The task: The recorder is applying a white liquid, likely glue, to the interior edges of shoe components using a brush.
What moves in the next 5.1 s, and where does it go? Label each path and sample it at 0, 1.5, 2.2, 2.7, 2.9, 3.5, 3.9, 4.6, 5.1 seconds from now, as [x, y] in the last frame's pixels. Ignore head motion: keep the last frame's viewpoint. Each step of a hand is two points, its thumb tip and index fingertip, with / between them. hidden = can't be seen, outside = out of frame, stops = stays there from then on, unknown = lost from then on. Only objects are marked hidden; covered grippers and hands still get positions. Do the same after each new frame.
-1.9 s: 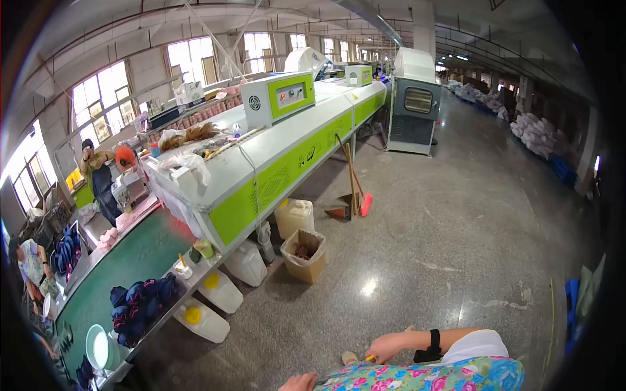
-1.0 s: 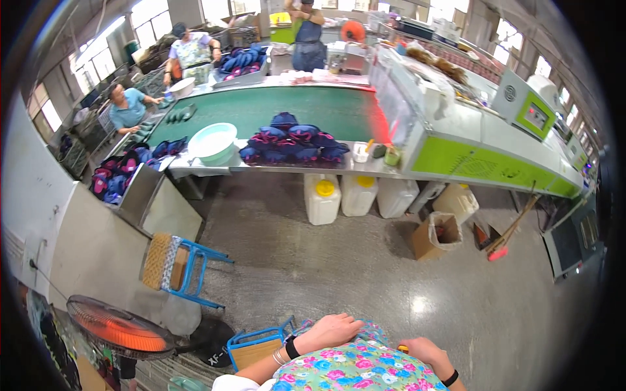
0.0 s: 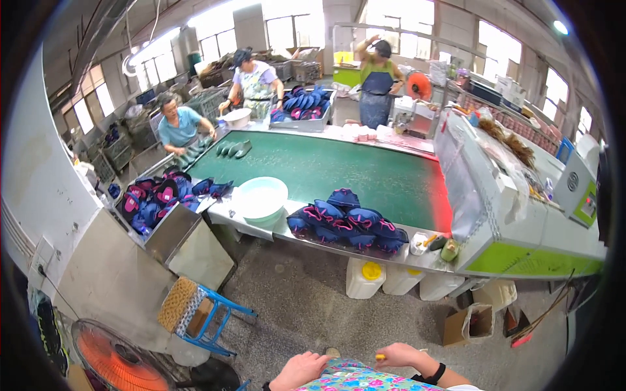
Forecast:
yellow-handled brush: [380, 357] [265, 225] [254, 212] [242, 208] [243, 203] [241, 201] [237, 191] [230, 181] [212, 168]
navy and pink shoe upper: [221, 190] [221, 190] [234, 203] [237, 177] [243, 179] stops
navy and pink shoe upper: [202, 187] [202, 187] [202, 187] [202, 187] [207, 187] [215, 188] [226, 172] stops
navy and pink shoe upper: hidden hidden hidden hidden hidden hidden hidden [172, 165] [210, 163]
left hand: [325, 366]/[326, 361] [230, 232]/[233, 232] [228, 202]/[229, 208] [230, 172]/[225, 183] [209, 184]/[206, 186] [207, 187]/[206, 197] [217, 172]/[215, 180] [166, 168]/[166, 167] [202, 160]/[208, 167]
right hand: [377, 370]/[381, 361] [260, 227]/[266, 227] [248, 211]/[253, 216] [238, 208]/[242, 213] [239, 203]/[243, 208] [237, 200]/[241, 205] [233, 192]/[238, 196] [226, 182]/[230, 184] [206, 175]/[206, 168]

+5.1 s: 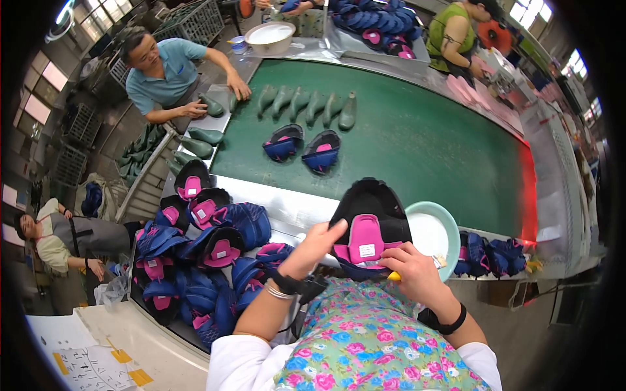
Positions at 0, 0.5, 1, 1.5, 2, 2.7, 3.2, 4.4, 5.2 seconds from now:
yellow-handled brush: [411, 271] [415, 298] [434, 262] [435, 255] [438, 251] [448, 281] [456, 252] [450, 256] [448, 247]
navy and pink shoe upper: [370, 230] [386, 257] [381, 315] [380, 271] [392, 265] [399, 246] [375, 255] [405, 288] [359, 248]
left hand: [340, 220]/[350, 224] [373, 283]/[358, 239] [356, 325]/[369, 309] [368, 270]/[369, 260] [385, 259]/[387, 248] [396, 250]/[394, 230] [366, 254]/[369, 244] [399, 274]/[404, 284] [333, 251]/[343, 249]
right hand: [388, 279]/[383, 262] [405, 301]/[405, 287] [435, 260]/[434, 260] [434, 256]/[435, 253] [446, 252]/[444, 251] [452, 277]/[450, 279] [455, 254]/[456, 250] [452, 257]/[450, 255] [452, 237]/[452, 243]

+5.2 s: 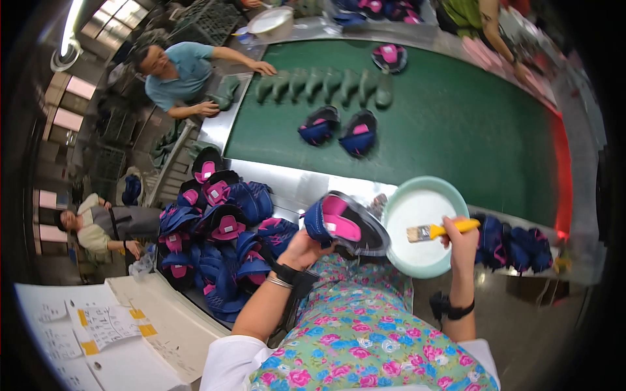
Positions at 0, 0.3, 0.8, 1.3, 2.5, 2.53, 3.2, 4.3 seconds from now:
yellow-handled brush: [440, 231] [419, 230] [388, 226] [342, 193] [448, 248] [445, 249] [435, 249] [444, 246]
navy and pink shoe upper: [345, 225] [284, 160] [307, 124] stops
navy and pink shoe upper: hidden hidden [233, 204] [215, 187] [344, 283] [345, 286] [370, 295] [388, 234]
left hand: [315, 226]/[326, 225] [280, 174]/[271, 166] [274, 188]/[267, 167] [206, 182]/[202, 180] [328, 287]/[333, 262] [328, 290]/[335, 265] [349, 296]/[363, 280] [368, 244]/[369, 212]
right hand: [445, 219]/[446, 226] [427, 221]/[428, 228] [390, 206]/[392, 214] [327, 194]/[329, 198] [452, 236]/[447, 242] [448, 240]/[445, 243] [431, 249]/[435, 246] [445, 243]/[445, 244]

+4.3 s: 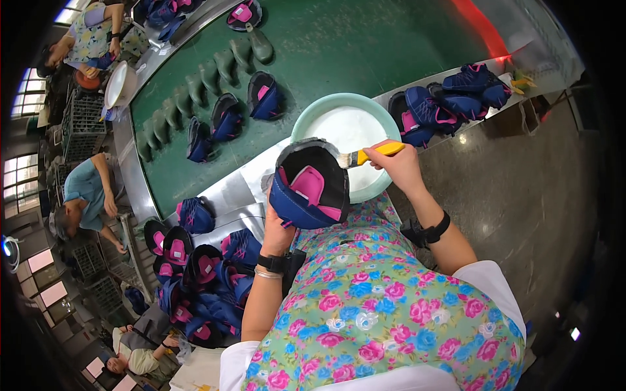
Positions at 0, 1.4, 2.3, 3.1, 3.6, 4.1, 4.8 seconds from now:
yellow-handled brush: [370, 154] [234, 244] [253, 185] [323, 165] [440, 159] [497, 189] [492, 165]
navy and pink shoe upper: [309, 184] [285, 237] [278, 219] [197, 171] [200, 147] stops
navy and pink shoe upper: hidden hidden hidden hidden [473, 70] [490, 77] [334, 10]
left hand: [297, 207]/[279, 179] [258, 228]/[266, 213] [263, 222]/[267, 228] [202, 184]/[191, 182] [217, 139]/[217, 129] [468, 66]/[468, 60] [283, 28]/[288, 29]
right hand: [367, 152]/[370, 152] [242, 248]/[235, 239] [251, 186]/[255, 179] [321, 145]/[326, 155] [443, 136]/[434, 143] [498, 176]/[492, 177] [484, 160]/[480, 162]

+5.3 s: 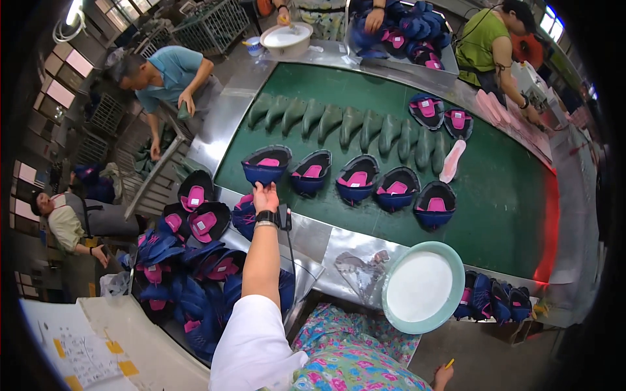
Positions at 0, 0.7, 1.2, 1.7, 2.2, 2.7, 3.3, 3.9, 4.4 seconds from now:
yellow-handled brush: [449, 365] [435, 365] [491, 347] [514, 295] [517, 294] [532, 299] [463, 283] [267, 244] [309, 243]
navy and pink shoe upper: [266, 165] [308, 173] stops
navy and pink shoe upper: hidden [496, 298] [493, 295] [483, 286] [517, 254] [244, 175] [257, 155] [267, 164] [267, 164]
navy and pink shoe upper: hidden [520, 302] [520, 302] [520, 300] [514, 289] [531, 285] [465, 249] [254, 210] [225, 168]
left hand: [254, 180]/[258, 178] [396, 207]/[400, 200] [500, 321]/[509, 310] [485, 316]/[503, 304] [514, 279]/[532, 265] [245, 198]/[259, 173] [257, 175]/[266, 159] [236, 239]/[240, 229] [209, 174]/[209, 175]
right hand: [446, 363]/[443, 365] [432, 364]/[433, 366] [489, 347]/[489, 346] [512, 313]/[512, 301] [513, 311]/[517, 300] [521, 314]/[532, 296] [454, 296]/[458, 277] [265, 245]/[259, 238] [301, 241]/[298, 227]

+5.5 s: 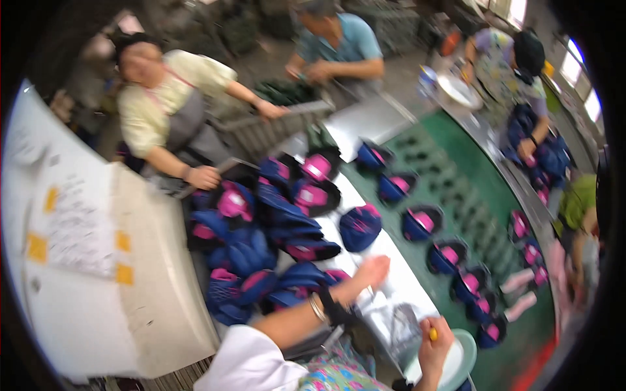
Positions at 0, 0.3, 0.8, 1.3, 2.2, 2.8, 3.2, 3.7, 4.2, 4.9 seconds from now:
yellow-handled brush: [432, 334] [430, 362] [413, 378] [346, 351] [390, 369] [413, 370] [414, 367] [405, 374] [400, 372] hidden
left hand: [390, 257]/[388, 266] [357, 334]/[346, 347] [335, 349]/[337, 344] [327, 326]/[329, 335] outside unknown
right hand: [424, 322]/[426, 325] [426, 349]/[419, 356] [407, 364]/[402, 371] [335, 343]/[340, 343] [380, 358]/[385, 360] [405, 360]/[407, 359] [402, 356]/[406, 355] [394, 364]/[396, 364] [390, 363]/[394, 364] [388, 369]/[391, 369]

